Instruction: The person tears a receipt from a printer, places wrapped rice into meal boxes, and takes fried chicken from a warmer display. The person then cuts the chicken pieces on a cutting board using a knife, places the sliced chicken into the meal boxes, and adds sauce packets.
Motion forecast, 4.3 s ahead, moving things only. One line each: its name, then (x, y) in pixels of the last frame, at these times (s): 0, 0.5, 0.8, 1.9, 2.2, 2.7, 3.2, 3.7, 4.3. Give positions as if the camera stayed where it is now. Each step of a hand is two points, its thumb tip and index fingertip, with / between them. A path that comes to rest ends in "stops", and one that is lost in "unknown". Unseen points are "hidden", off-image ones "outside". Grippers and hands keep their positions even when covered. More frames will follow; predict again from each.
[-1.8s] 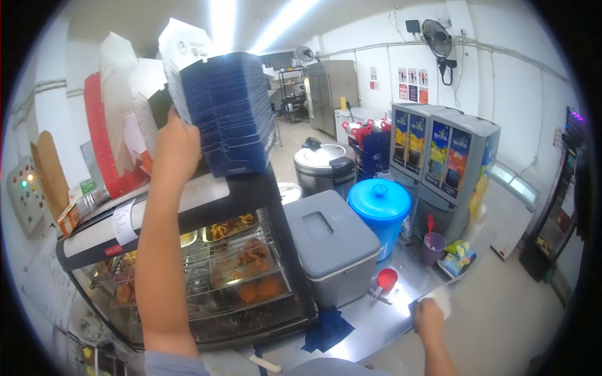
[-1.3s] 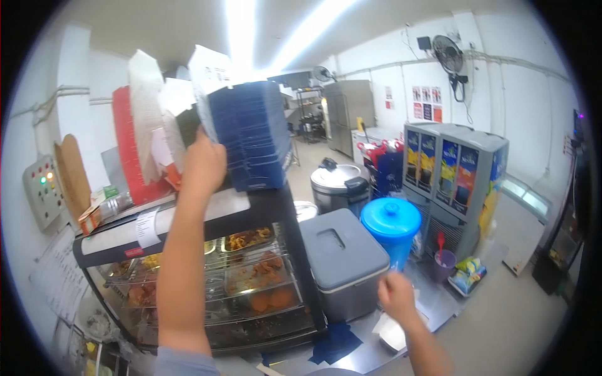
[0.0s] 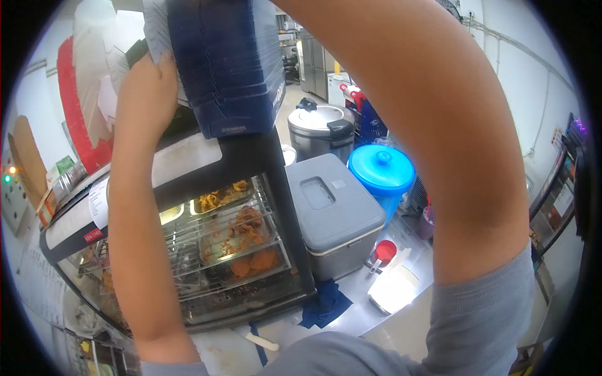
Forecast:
blue and orange meal box, white inside: (393, 289) (393, 289) (393, 289) (393, 289) (393, 289) (399, 283) (402, 277) stops
blue and orange meal box, white inside: outside outside (463, 156) (356, 310) stops
round blue lid: (382, 166) (382, 166) (382, 166) (382, 166) (382, 166) (382, 166) (381, 166) (329, 182) (326, 188)

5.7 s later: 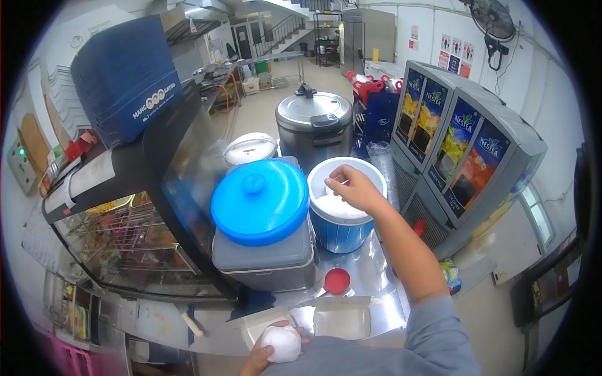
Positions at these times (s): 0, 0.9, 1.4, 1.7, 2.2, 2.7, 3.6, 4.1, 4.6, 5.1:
blue and orange meal box, white inside: (263, 327) (263, 327) (263, 327) (263, 327) (272, 331) (275, 331) (268, 333) stops
round blue lid: (260, 200) (260, 200) (260, 200) (260, 200) (260, 200) (260, 200) (343, 177) (345, 184) (341, 188) (312, 197)
white wrapped rice ball: (280, 342) (257, 346) (265, 336) (272, 334) stops
white wrapped rice ball: hidden (341, 192) (348, 324) (337, 324) stops
left hand: (265, 346)/(281, 323) (256, 342)/(252, 336) (268, 332)/(262, 326) (273, 332)/(266, 325) (280, 346)/(258, 325) (279, 354)/(264, 330) outside/(236, 372) (251, 371)/(237, 361) outside/(241, 369) (158, 345)/(158, 345)
right hand: (326, 185)/(331, 177) (340, 195)/(344, 179) (344, 325)/(347, 312) (339, 329)/(340, 308) (347, 341)/(346, 318) (324, 325)/(322, 310) (342, 167)/(341, 153) (344, 174)/(340, 161) (346, 180)/(350, 158) (330, 267)/(337, 254)

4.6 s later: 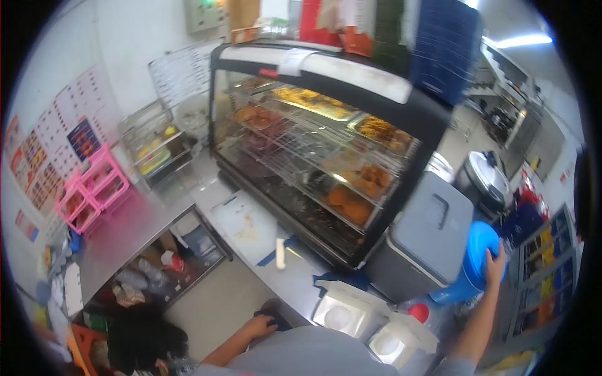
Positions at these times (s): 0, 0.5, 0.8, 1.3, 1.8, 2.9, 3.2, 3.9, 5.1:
left hand: (276, 328)/(274, 317) (224, 241)/(222, 240) (223, 224)/(221, 225) (203, 204)/(202, 201) (201, 136)/(202, 131) unknown
right hand: (489, 251)/(501, 239) (447, 301)/(457, 296) (400, 302)/(405, 297) (314, 238)/(319, 227) (244, 244)/(248, 244) unknown

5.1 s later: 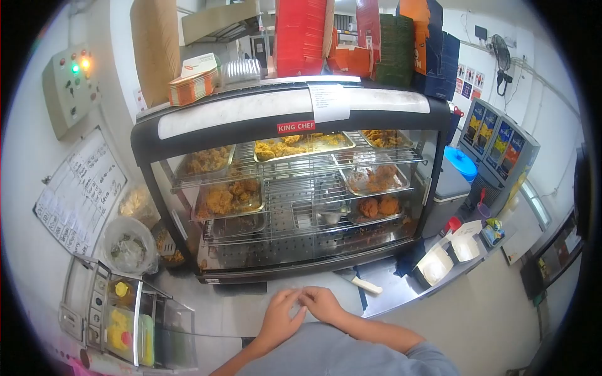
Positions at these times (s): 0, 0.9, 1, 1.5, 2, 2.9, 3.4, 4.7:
sliding glass warmer door: (240, 211) (240, 211) (240, 211) (240, 211) (240, 211) (240, 211) (241, 211) (357, 196)
left hand: (304, 309)/(301, 292) (305, 294)/(304, 285) (319, 294)/(318, 284) (333, 280)/(326, 272) (326, 270)/(311, 263) (198, 258)/(198, 249) (189, 226)/(176, 224) (268, 141)/(261, 141)
right hand: (299, 297)/(297, 296) (317, 291)/(322, 291) (322, 291)/(326, 290) (347, 291)/(349, 289) (351, 300)/(352, 296) (320, 300)/(315, 295) (369, 298)/(374, 287) (364, 301)/(367, 292)

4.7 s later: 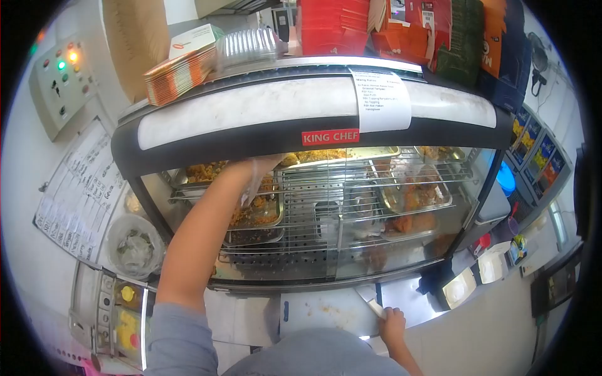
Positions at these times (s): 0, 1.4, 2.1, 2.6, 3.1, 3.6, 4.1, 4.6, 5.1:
white-handled knife: (373, 304) (372, 303) (371, 305) (367, 321) (340, 333) (339, 334) (338, 333) (338, 333) (328, 324)
fried chicken piece: (287, 160) (282, 182) (290, 303) (313, 318) (312, 324) (312, 323) (311, 323) (311, 324) (305, 320)
left hand: (288, 142)/(279, 139) (264, 191)/(273, 178) (288, 312)/(279, 305) (309, 328)/(306, 326) (293, 321)/(299, 307) (299, 314)/(312, 303) (300, 314)/(310, 304) (298, 319)/(306, 307) (310, 337)/(300, 314)
right hand: (381, 321)/(386, 312) (379, 321)/(385, 313) (378, 320)/(382, 310) (384, 347)/(386, 336) (367, 355)/(358, 340) (362, 356)/(355, 341) (361, 355)/(353, 340) (362, 354)/(353, 339) (354, 346)/(344, 331)

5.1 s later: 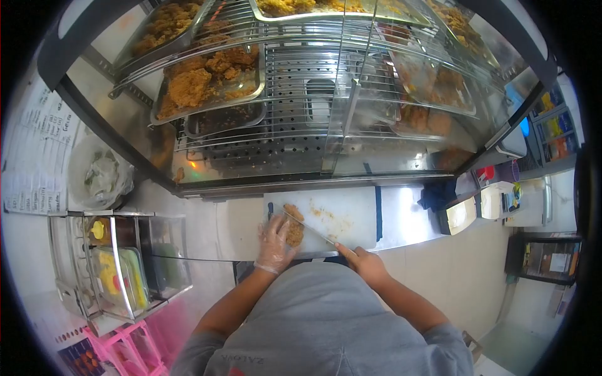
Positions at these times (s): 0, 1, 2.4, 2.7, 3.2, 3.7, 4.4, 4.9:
white-handled knife: (322, 236) (341, 254) (334, 238) (334, 238) (341, 242) (338, 242) (329, 235) (333, 237)
left hand: (300, 249)/(288, 220) (297, 245)/(283, 217) (297, 238)/(288, 212) (301, 236)/(289, 210) (306, 241)/(294, 213) (303, 239)/(293, 212) (298, 236)/(287, 216) (298, 238)/(287, 216)
right hand: (350, 264)/(339, 245) (365, 278)/(355, 263) (368, 264)/(355, 248) (367, 262)/(353, 245) (369, 265)/(358, 249) (366, 268)/(355, 250) (351, 263)/(344, 244) (357, 266)/(346, 248)

